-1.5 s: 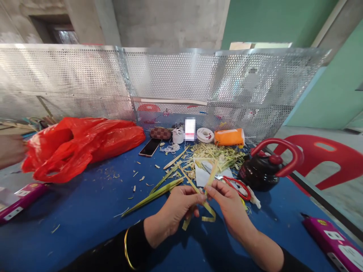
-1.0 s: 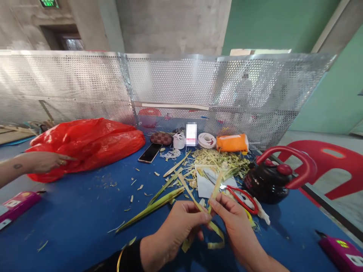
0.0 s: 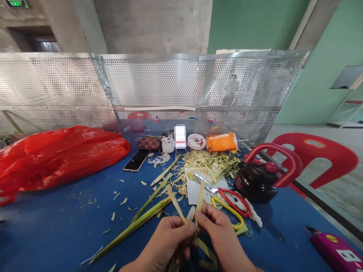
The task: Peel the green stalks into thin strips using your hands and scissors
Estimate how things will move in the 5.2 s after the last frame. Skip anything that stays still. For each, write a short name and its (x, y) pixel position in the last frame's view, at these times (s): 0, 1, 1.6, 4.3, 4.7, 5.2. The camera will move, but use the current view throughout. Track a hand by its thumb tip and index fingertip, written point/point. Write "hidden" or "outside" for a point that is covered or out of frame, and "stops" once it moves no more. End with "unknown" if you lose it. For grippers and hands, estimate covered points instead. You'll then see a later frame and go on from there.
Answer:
pale green leaf strip: (193, 227) (186, 214) (184, 213) hidden (199, 206) (200, 210)
left hand: (199, 222)/(198, 235) (188, 208)/(188, 213) (186, 208)/(184, 211) unknown
right hand: (194, 211)/(201, 225) (192, 209)/(192, 219) (191, 219)/(196, 233) (56, 219)/(60, 199) (204, 208)/(207, 219) (205, 212)/(210, 226)

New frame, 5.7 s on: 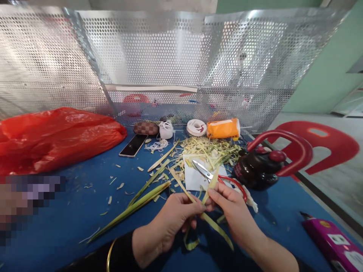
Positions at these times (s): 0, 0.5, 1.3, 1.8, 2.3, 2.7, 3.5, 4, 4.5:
pale green leaf strip: (203, 208) (205, 220) (200, 190) (200, 193) (195, 195) (194, 191) (204, 210) (197, 195) (193, 197)
left hand: (207, 206)/(205, 211) (211, 219)/(212, 235) (198, 186)/(204, 193) (205, 199)/(206, 197) (201, 199)/(202, 200) (200, 195)/(203, 194) (211, 211)/(205, 213) (200, 191)/(196, 191) (197, 191)/(195, 189)
right hand: (206, 189)/(208, 202) (203, 200)/(201, 204) (220, 202)/(213, 198) (190, 206)/(186, 206) (193, 210)/(190, 217) (198, 212)/(199, 222) (206, 195)/(208, 203) (203, 199)/(208, 217) (201, 215)/(203, 228)

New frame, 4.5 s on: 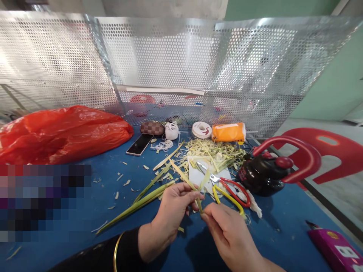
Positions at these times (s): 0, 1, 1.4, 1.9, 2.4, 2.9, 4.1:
pale green leaf strip: (198, 197) (205, 205) (209, 213) (212, 212) (203, 204) (204, 202) (198, 197)
left hand: (202, 191)/(200, 190) (208, 201)/(205, 205) (216, 219)/(216, 227) (218, 225)/(217, 233) (208, 199)/(210, 210) (207, 198)/(205, 206) (201, 193)/(201, 196)
right hand: (205, 215)/(207, 228) (218, 187)/(217, 199) (210, 199)/(211, 206) (210, 200)/(213, 212) (210, 196)/(204, 196) (216, 193)/(218, 207) (205, 214)/(206, 228)

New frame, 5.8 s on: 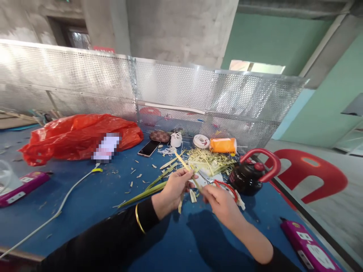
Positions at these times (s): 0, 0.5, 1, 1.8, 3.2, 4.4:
pale green leaf strip: (194, 178) (195, 195) (183, 184) (183, 189) (182, 186) (192, 193)
left hand: (193, 171)/(194, 176) (202, 195)/(198, 198) (186, 178)/(187, 177) (189, 182)/(186, 182) (183, 177)/(184, 176) (195, 191)/(197, 190)
right hand: (205, 191)/(207, 201) (191, 177)/(197, 186) (187, 197)/(180, 195) (184, 192)/(180, 194) (190, 191)/(185, 185) (198, 182)/(196, 187)

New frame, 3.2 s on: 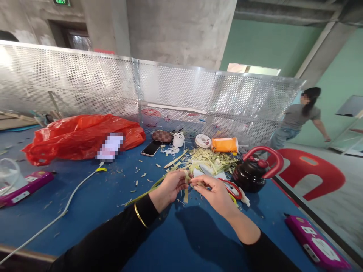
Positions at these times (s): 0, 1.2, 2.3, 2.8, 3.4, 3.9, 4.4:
pale green leaf strip: (188, 183) (198, 189) (190, 177) (200, 181) (198, 181) (199, 182) (198, 185)
left hand: (188, 174)/(189, 173) (201, 187)/(202, 186) (198, 174)/(193, 175) (202, 182)/(200, 183) (200, 182)/(196, 175) (201, 186)/(197, 176) (201, 192)/(196, 169)
right hand: (196, 187)/(192, 181) (203, 178)/(201, 184) (202, 188)/(198, 171) (209, 173)/(206, 177) (208, 185)/(216, 192) (205, 184)/(215, 191) (200, 182)/(201, 189)

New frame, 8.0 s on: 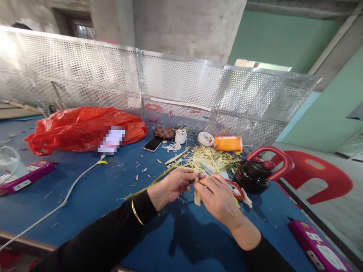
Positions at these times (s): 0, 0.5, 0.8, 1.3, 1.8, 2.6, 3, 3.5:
pale green leaf strip: (197, 180) (195, 179) (192, 177) (198, 184) (199, 185) (208, 200) (205, 195) (196, 180)
left hand: (201, 175)/(200, 177) (200, 172)/(199, 176) (199, 170)/(198, 173) (209, 181)/(207, 187) (212, 189)/(208, 193) (212, 202)/(208, 211) (211, 207)/(212, 215) (205, 175)/(202, 183)
right hand: (200, 187)/(194, 185) (199, 192)/(192, 191) (201, 192)/(192, 185) (205, 177)/(207, 184) (206, 178)/(208, 186) (202, 182)/(204, 187) (201, 183)/(202, 187) (205, 178)/(208, 189)

